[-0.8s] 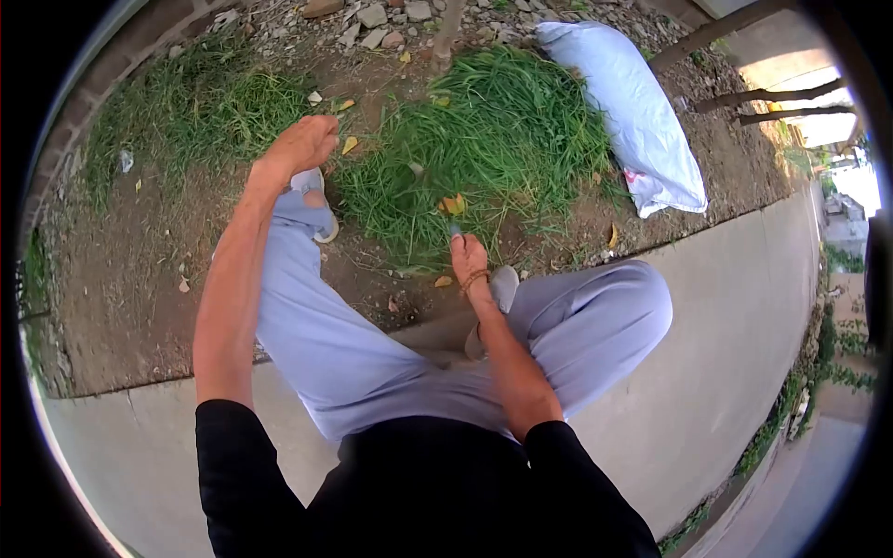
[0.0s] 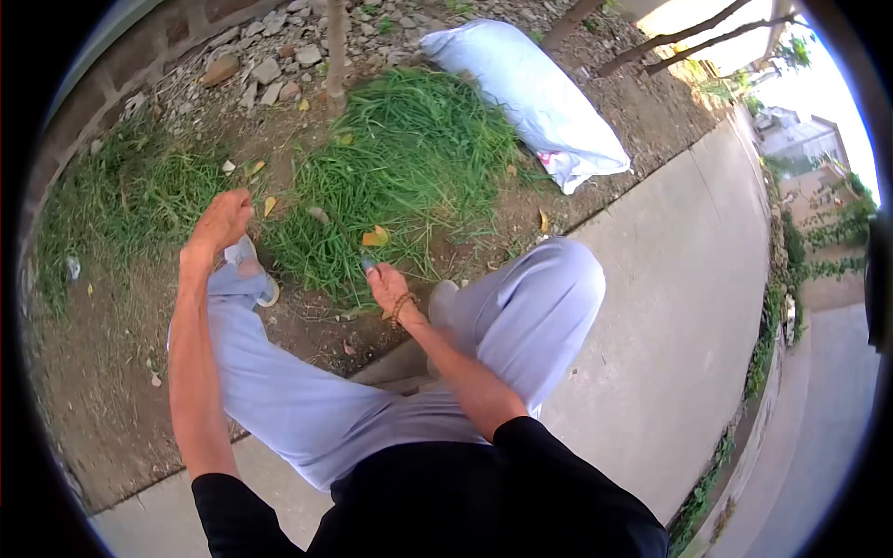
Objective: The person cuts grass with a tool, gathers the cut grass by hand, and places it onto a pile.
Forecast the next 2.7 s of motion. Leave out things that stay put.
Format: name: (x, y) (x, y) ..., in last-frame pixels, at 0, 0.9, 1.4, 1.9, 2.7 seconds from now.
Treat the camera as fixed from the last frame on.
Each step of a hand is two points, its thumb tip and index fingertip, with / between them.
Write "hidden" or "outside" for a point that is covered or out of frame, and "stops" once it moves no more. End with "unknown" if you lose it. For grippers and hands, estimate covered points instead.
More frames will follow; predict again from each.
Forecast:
small sickle with a blue-green handle: (353, 244) (348, 261) (357, 250) (362, 244) (374, 204)
left hand: (245, 207)/(241, 208) (274, 207)/(270, 210) (286, 205)/(284, 204) (311, 209)/(301, 222) (353, 232)/(366, 237)
right hand: (370, 267)/(373, 269) (368, 277)/(374, 282) (374, 270)/(378, 278) (373, 261)/(379, 268) (371, 245)/(378, 238)

